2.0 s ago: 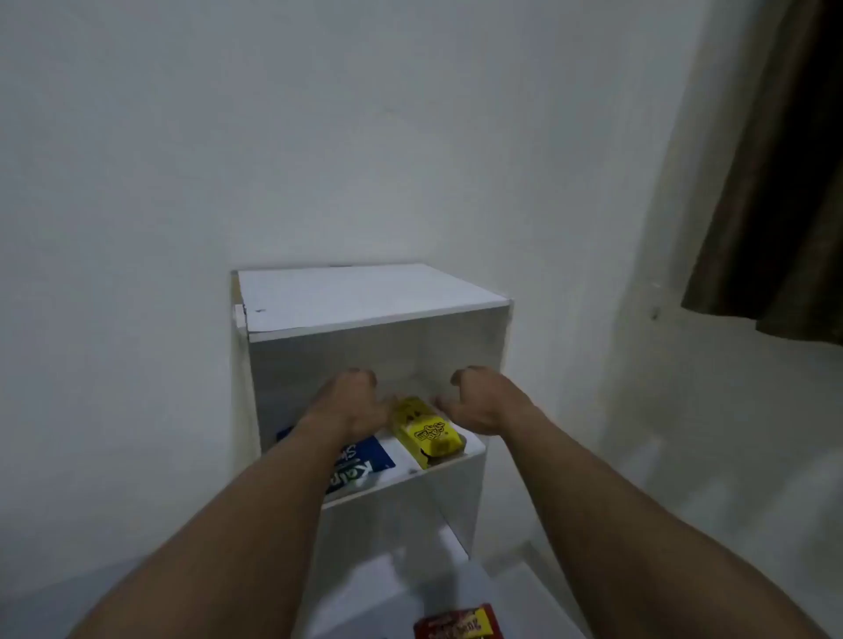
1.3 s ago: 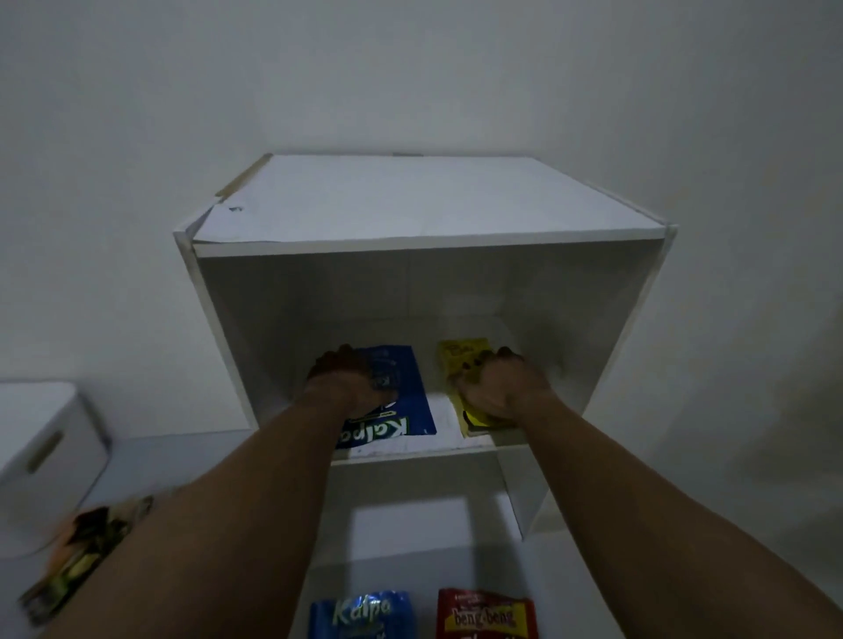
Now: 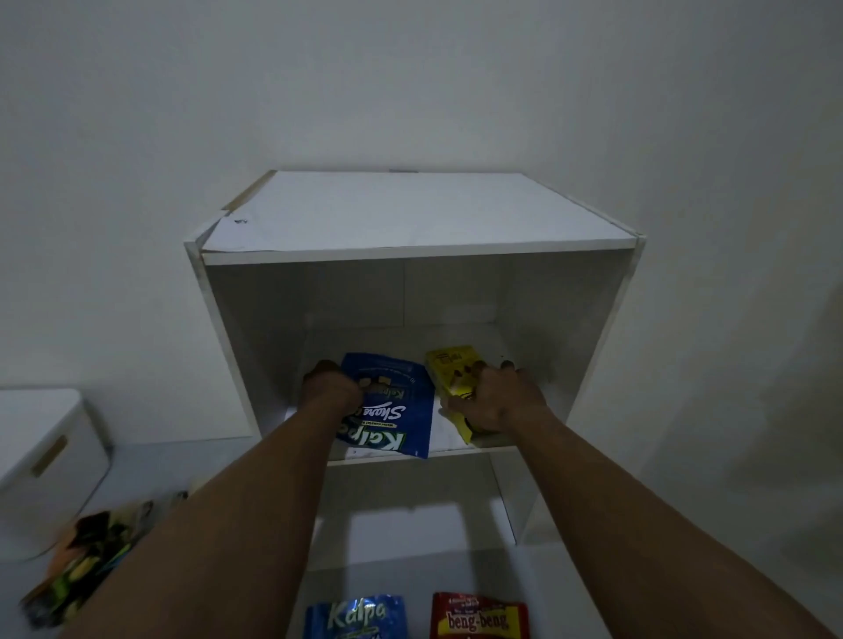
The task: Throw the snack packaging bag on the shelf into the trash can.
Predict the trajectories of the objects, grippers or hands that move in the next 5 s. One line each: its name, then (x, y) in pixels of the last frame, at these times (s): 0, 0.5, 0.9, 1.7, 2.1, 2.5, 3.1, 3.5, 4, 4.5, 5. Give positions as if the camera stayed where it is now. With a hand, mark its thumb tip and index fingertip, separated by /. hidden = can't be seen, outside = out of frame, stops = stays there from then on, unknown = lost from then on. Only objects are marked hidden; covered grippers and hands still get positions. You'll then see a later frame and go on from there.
blue Kalpa snack pouch: (387, 403) (396, 400) (401, 426) outside outside outside outside stops
yellow snack box: (457, 382) (463, 375) (499, 398) outside outside outside outside stops
blue Kalpa snack pouch: (356, 621) (356, 621) (356, 621) (356, 621) (356, 621) (356, 621) (356, 621) (356, 621) (356, 621) outside outside
red Beng-Beng snack pouch: (479, 619) (479, 619) (479, 619) (479, 619) (479, 619) (479, 619) (479, 619) (479, 619) (479, 619) outside outside
left hand: (365, 397)/(343, 389) (370, 397)/(367, 391) (373, 417)/(368, 377) outside outside outside outside outside outside outside/(327, 608) outside/(322, 614)
right hand: (442, 402)/(476, 375) (455, 415)/(488, 374) (476, 479)/(543, 398) outside outside outside outside outside outside outside/(497, 601) outside/(494, 602)

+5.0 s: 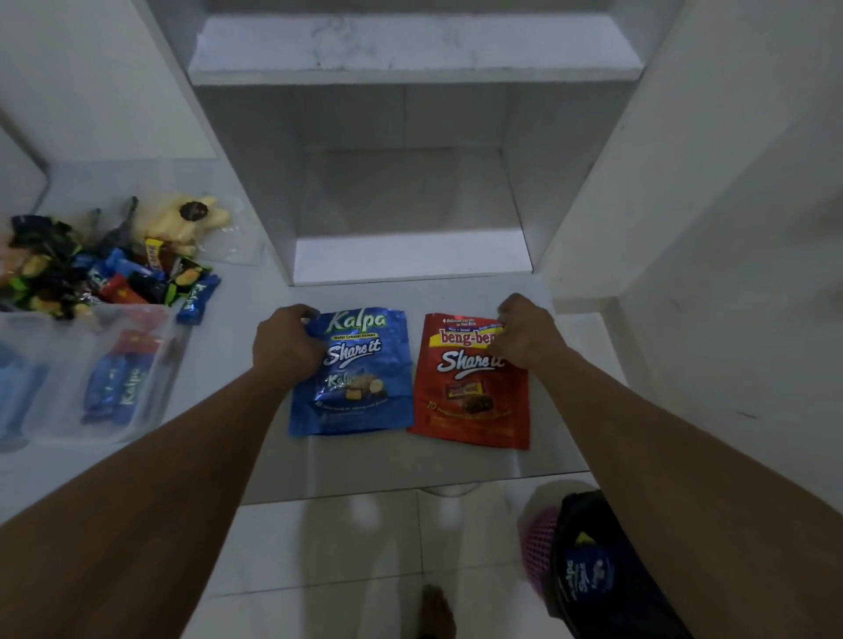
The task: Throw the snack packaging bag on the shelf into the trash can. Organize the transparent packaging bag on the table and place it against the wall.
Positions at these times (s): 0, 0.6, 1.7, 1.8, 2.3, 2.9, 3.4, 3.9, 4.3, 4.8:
blue Kalpa snack pouch: (352, 372) (363, 312) (772, 612) (747, 598) (645, 558) (600, 589) (600, 589) hidden hidden hidden
red Beng-Beng snack pouch: (472, 379) (490, 368) outside outside outside outside hidden hidden hidden hidden
left hand: (327, 344)/(314, 317) (328, 279)/(337, 222) (799, 591)/outside (781, 587)/(826, 560) (665, 562)/(682, 542) (718, 564)/(704, 515) (131, 529)/(140, 349) outside outside outside/(7, 149)
right hand: (488, 349)/(502, 318) (541, 316)/(514, 284) outside outside outside/(747, 638) (824, 638)/(828, 623) (499, 573)/(614, 464) outside outside (38, 150)/(96, 143)

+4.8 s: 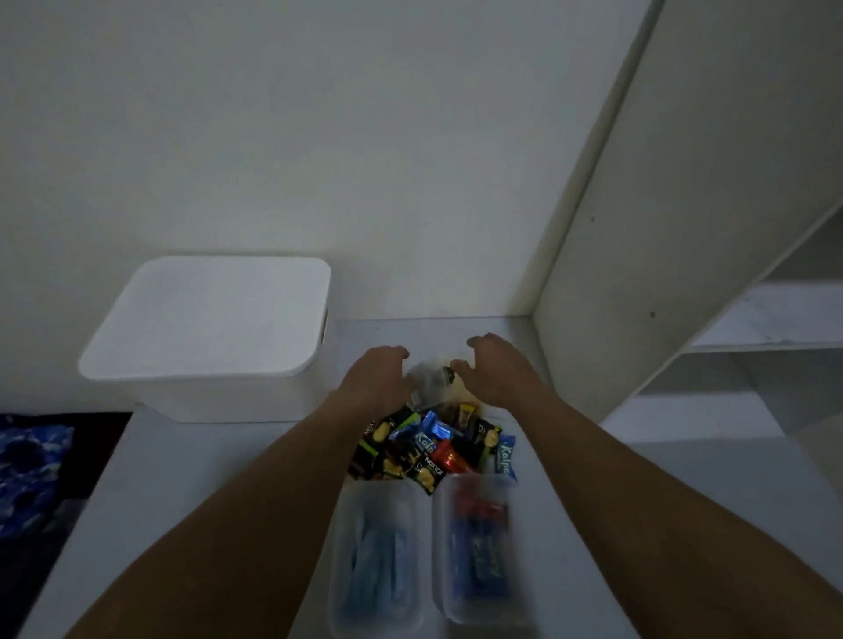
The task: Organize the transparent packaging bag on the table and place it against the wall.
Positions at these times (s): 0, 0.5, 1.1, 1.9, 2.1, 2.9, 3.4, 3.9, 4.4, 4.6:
clear bag of orange snacks: hidden hidden (402, 376) (408, 309) (413, 284) (407, 209) (406, 169) (413, 167) (409, 155) (410, 153)
left hand: (415, 375)/(403, 347) (389, 374)/(392, 346) (380, 355)/(393, 355) (400, 260)/(397, 266) (406, 230)/(406, 234) (400, 140)/(400, 150) (401, 92)/(400, 106) (424, 92)/(424, 102) (404, 69)/(406, 93) (410, 68)/(411, 92)
right hand: (456, 359)/(473, 344) (414, 383)/(423, 376) (424, 388)/(432, 399) (437, 257)/(435, 262) (438, 229)/(435, 236) (466, 158)/(459, 161) (459, 113)/(460, 120) (457, 98)/(455, 108) (477, 92)/(472, 107) (478, 93)/(473, 108)

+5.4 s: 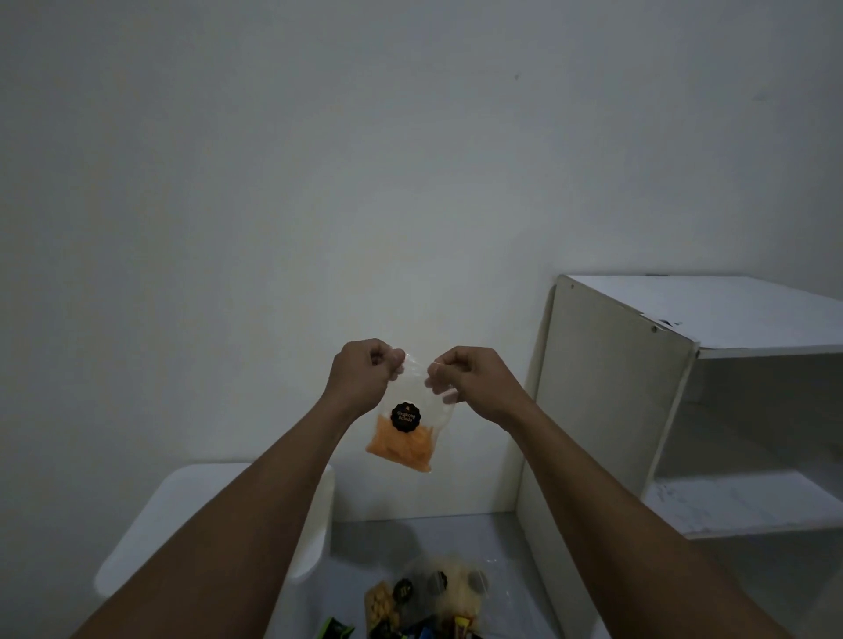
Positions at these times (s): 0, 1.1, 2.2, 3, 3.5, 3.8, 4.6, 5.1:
clear bag of orange snacks: (407, 416) (406, 420) (417, 452) (388, 502) (383, 505) (379, 512) stops
clear bag of golden nuts: (391, 598) (391, 598) (391, 598) (391, 598) (391, 598) (391, 598) (403, 531) (408, 461)
left hand: (400, 351)/(399, 365) (408, 380)/(412, 382) (399, 448)/(396, 426) (370, 507)/(369, 499) (372, 514)/(355, 502) (392, 571)/(390, 551) (385, 525)/(387, 526) (398, 438)/(401, 444)
right hand: (436, 369)/(434, 377) (415, 376)/(418, 387) (444, 430)/(429, 422) (401, 505)/(407, 500) (409, 505)/(411, 494) (413, 532)/(415, 519) (425, 528)/(428, 534) (434, 439)/(429, 445)

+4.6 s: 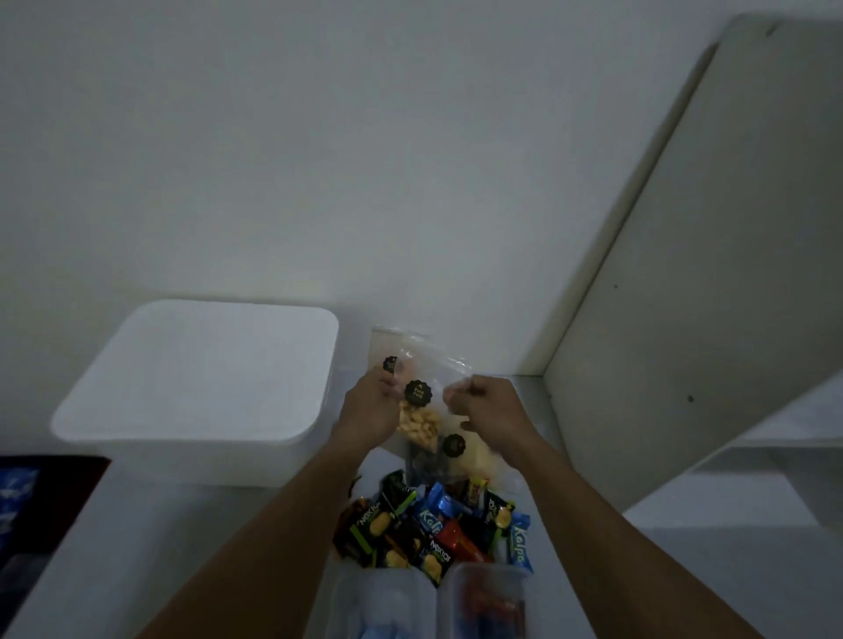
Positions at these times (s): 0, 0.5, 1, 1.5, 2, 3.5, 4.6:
clear bag of golden nuts: (420, 397) (437, 320) (435, 305) (428, 273) (433, 273) (433, 233) (433, 222)
left hand: (397, 387)/(401, 388) (423, 286)/(427, 295) (423, 222)/(427, 231) (426, 188)/(428, 199) (439, 170)/(439, 180) (429, 124)/(433, 147) (428, 116)/(429, 134)
right hand: (448, 396)/(450, 402) (479, 292)/(470, 299) (485, 230)/(483, 240) (483, 200)/(478, 208) (480, 180)/(472, 194) (497, 147)/(492, 162) (497, 142)/(482, 152)

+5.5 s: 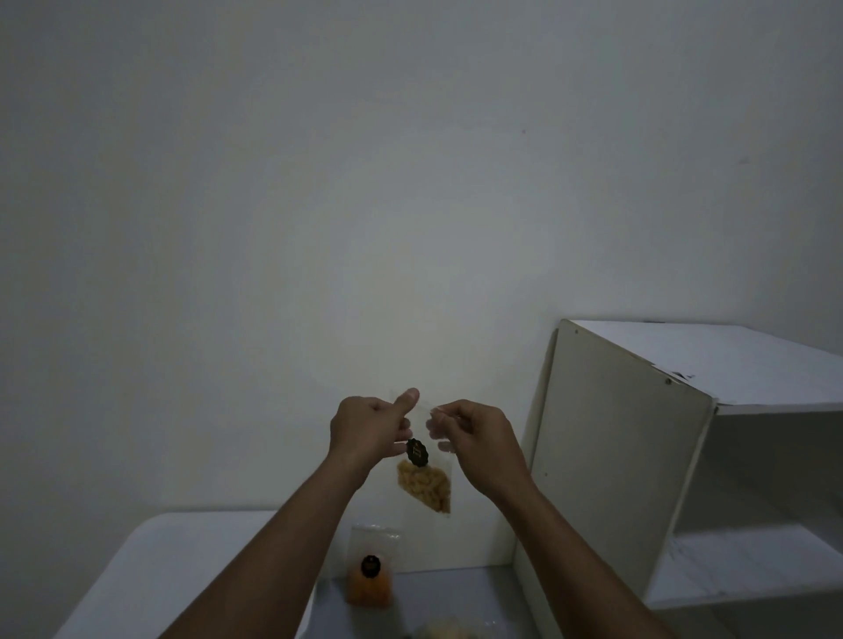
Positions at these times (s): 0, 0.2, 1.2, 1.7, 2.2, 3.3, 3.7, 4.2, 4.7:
clear bag of golden nuts: (421, 458) (414, 470) (426, 481) (429, 508) (433, 544) (434, 575) stops
clear bag of dark cookies: outside outside outside outside outside outside (426, 571) (429, 517) (411, 507)
left hand: (413, 390)/(407, 418) (410, 411)/(413, 422) (402, 457)/(401, 438) (407, 518)/(411, 522) (409, 566)/(416, 567) (424, 626)/(428, 624) (401, 548)/(402, 553) (405, 485)/(408, 494) (397, 434)/(402, 435)
right hand: (439, 413)/(429, 418) (422, 421)/(421, 428) (451, 455)/(442, 456) (441, 518)/(442, 508) (450, 551)/(442, 549) (460, 634)/(466, 599) (450, 566)/(452, 563) (449, 465)/(440, 471) (441, 433)/(437, 441)

